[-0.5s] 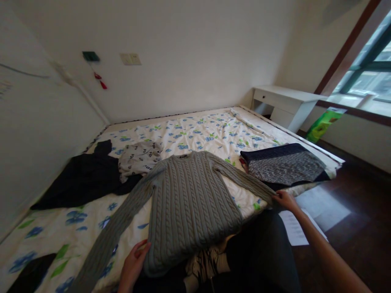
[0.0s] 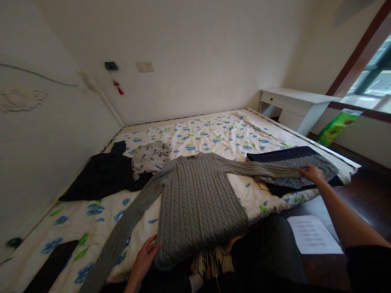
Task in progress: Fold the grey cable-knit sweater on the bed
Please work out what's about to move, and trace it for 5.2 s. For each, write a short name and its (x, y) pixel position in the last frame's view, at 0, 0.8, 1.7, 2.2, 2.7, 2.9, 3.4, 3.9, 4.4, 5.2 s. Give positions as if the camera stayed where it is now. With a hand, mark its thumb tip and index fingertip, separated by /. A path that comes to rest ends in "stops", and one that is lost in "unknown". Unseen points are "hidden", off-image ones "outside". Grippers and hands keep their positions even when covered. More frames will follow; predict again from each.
left hand: (167, 238)/(162, 236) (168, 262)/(167, 263) unknown
right hand: (301, 165)/(301, 167) (245, 211)/(243, 204) (237, 199)/(237, 198) (239, 193)/(239, 195) (252, 193)/(253, 191) (272, 176)/(274, 175) (280, 163)/(281, 163) (193, 180)/(189, 170) (232, 185)/(234, 179) (230, 182)/(226, 177)

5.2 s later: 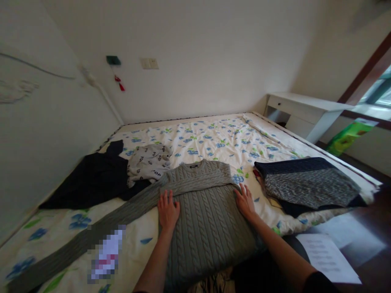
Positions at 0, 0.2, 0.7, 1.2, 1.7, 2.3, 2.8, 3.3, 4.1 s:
grey cable-knit sweater: (205, 216) (202, 215) (206, 216) (206, 216) (209, 217) (212, 221) (207, 224) (206, 219) (206, 220)
left hand: (175, 201)/(171, 191) (176, 201)/(172, 189) (175, 201)/(176, 192) (172, 200)/(173, 200) (180, 205)/(181, 194) (83, 275)/(84, 266) (20, 288)/(20, 292) unknown
right hand: (238, 196)/(234, 190) (229, 191)/(226, 186) (236, 186)/(238, 183) (235, 187)/(237, 183) (243, 197)/(239, 189) (243, 208)/(242, 197) (244, 218)/(242, 206) stops

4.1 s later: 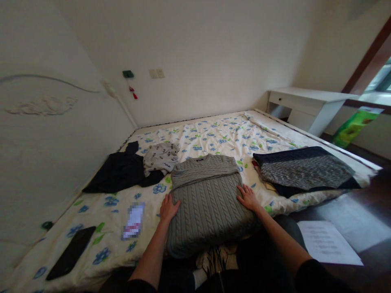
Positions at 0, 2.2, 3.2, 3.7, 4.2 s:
left hand: (178, 201)/(172, 194) (181, 161)/(183, 161) (177, 166)/(176, 165) (186, 177)/(186, 172) (185, 183)/(186, 182)
right hand: (238, 196)/(238, 186) (234, 164)/(235, 163) (235, 164)/(238, 162) (235, 164)/(238, 162) (238, 167)/(240, 161)

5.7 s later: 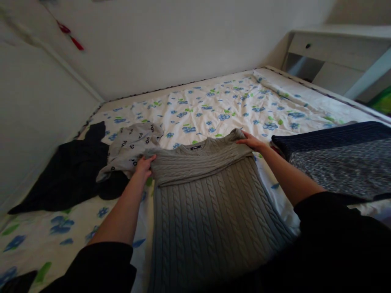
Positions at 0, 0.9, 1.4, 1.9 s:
grey cable-knit sweater: (211, 203) (213, 224) (216, 249) (213, 241)
left hand: (159, 155)/(156, 153) outside/(159, 282) outside outside
right hand: (236, 143)/(234, 132) (274, 227)/(273, 223) (298, 258)/(305, 254) (288, 245)/(301, 242)

